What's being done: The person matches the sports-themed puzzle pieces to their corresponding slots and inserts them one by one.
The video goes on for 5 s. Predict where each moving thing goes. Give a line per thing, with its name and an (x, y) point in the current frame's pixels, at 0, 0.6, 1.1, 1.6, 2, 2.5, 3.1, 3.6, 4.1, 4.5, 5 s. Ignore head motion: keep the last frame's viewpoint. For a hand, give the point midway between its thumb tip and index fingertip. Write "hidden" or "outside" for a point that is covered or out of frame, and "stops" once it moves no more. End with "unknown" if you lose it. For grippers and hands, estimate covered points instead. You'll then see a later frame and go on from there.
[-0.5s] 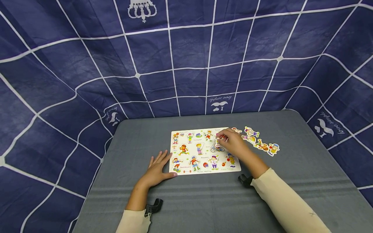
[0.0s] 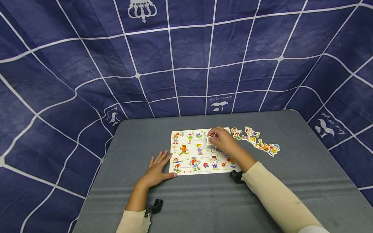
puzzle piece of a child in a yellow-green shirt: (209, 138) (200, 137) (191, 138) stops
right hand: (207, 138) (198, 136) (190, 137) (188, 137) (187, 138) (187, 139) (188, 137) (192, 132) (197, 131) (205, 133) (217, 133)

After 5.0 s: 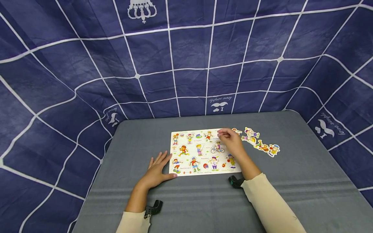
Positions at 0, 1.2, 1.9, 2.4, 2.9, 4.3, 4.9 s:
puzzle piece of a child in a purple outfit: (249, 139) (249, 139) (249, 139) (249, 139) (247, 139) (245, 137) (239, 137)
right hand: (217, 134) (242, 136) (251, 138) (249, 139) (249, 140) (246, 139) (239, 139)

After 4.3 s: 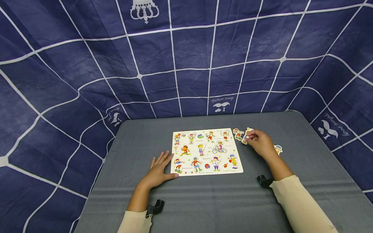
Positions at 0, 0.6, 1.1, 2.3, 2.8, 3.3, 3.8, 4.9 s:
puzzle piece of a child in a purple outfit: (247, 137) (241, 137) (233, 139) (212, 144) (207, 146) (203, 148) stops
right hand: (248, 139) (241, 139) (232, 140) (211, 145) (204, 147) (201, 149) stops

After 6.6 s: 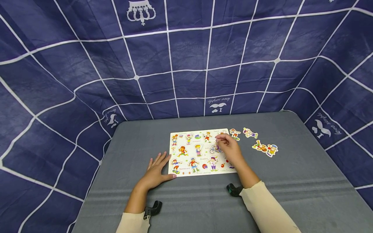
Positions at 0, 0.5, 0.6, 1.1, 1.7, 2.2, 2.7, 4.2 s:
right hand: (215, 141) (225, 139) (228, 140) (239, 140) (252, 141) (259, 145) (261, 148) (255, 149)

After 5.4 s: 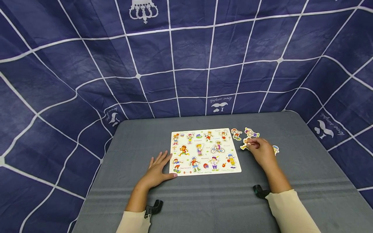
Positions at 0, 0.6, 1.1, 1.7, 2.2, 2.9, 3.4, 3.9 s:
puzzle piece of a runner in orange: (247, 144) (239, 144) (232, 145) (224, 146) (217, 146) (205, 146) (197, 147) (188, 149)
right hand: (248, 144) (240, 144) (232, 147) (223, 148) (216, 148) (204, 147) (194, 148) (185, 150)

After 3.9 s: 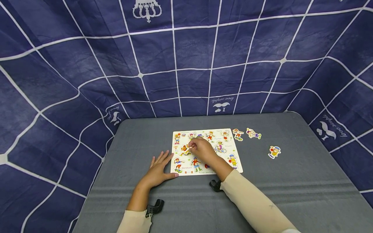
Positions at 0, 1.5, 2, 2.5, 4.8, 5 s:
right hand: (187, 150) (183, 152) (182, 150) (186, 145) (230, 140) (235, 140)

